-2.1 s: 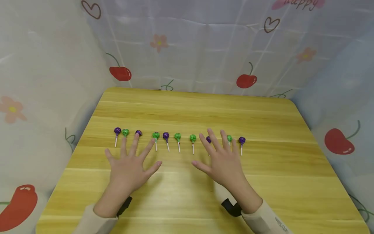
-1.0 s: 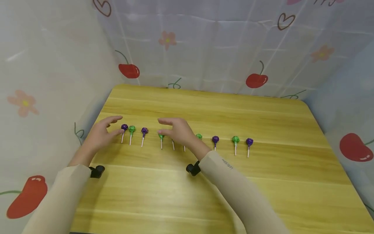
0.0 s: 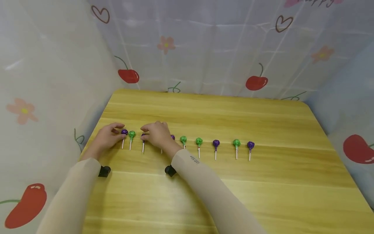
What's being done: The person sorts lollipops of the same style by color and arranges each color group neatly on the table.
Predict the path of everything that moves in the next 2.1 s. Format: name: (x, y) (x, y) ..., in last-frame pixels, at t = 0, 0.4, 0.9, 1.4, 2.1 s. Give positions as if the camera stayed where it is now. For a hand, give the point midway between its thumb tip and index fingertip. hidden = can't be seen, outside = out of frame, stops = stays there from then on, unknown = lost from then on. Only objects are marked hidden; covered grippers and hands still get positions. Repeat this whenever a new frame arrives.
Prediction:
purple lollipop: (124, 135) (124, 134) (122, 127) (128, 116) (130, 120)
left hand: (127, 130) (127, 130) (125, 124) (131, 113) (133, 117)

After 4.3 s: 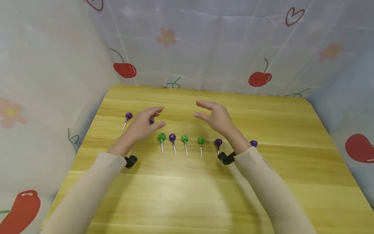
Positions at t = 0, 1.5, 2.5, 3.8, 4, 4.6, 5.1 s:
purple lollipop: (173, 140) (176, 139) (177, 138) (176, 122) stops
purple lollipop: (218, 144) (219, 143) (218, 143) (219, 144) (219, 143) (209, 123) (199, 123)
left hand: (166, 116) (180, 140) (184, 136) (182, 121) stops
right hand: (196, 108) (215, 141) (215, 141) (215, 142) (215, 142) (207, 120) (197, 121)

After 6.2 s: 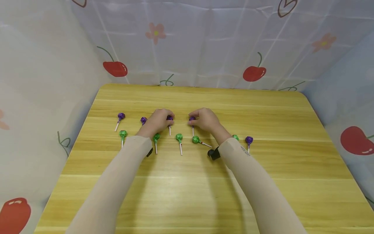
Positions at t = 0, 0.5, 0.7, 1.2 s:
left hand: (176, 120) (172, 116) (160, 117) (129, 131)

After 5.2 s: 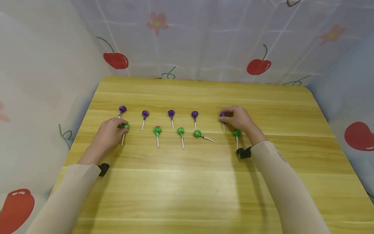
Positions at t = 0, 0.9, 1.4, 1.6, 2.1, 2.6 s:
green lollipop: (125, 129) (125, 128) (112, 136) (108, 143) (109, 143) hidden
left hand: (129, 127) (130, 127) (118, 134) (113, 140) (114, 141) (131, 131)
right hand: (221, 115) (223, 114) (222, 115) (222, 115) (222, 115) (221, 107)

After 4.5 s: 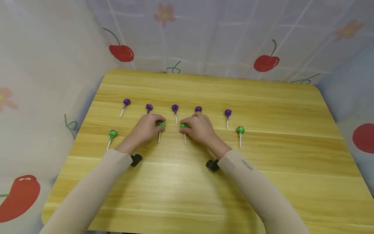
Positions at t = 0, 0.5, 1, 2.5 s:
green lollipop: (161, 127) (146, 129) (140, 137) (140, 137)
green lollipop: (184, 128) (184, 127) (184, 127) (170, 140)
left hand: (167, 124) (152, 127) (146, 135) (147, 135)
right hand: (181, 126) (181, 127) (181, 126) (167, 139)

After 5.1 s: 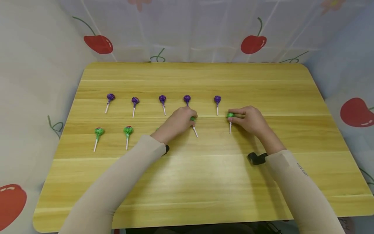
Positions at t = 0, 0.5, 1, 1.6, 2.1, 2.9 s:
green lollipop: (193, 122) (188, 129) (185, 136) stops
green lollipop: (230, 118) (231, 118) (230, 118) (225, 122) (218, 135) (217, 135)
left hand: (198, 123) (194, 129) (191, 136) stops
right hand: (230, 115) (230, 115) (230, 115) (224, 120) (216, 133) (216, 134)

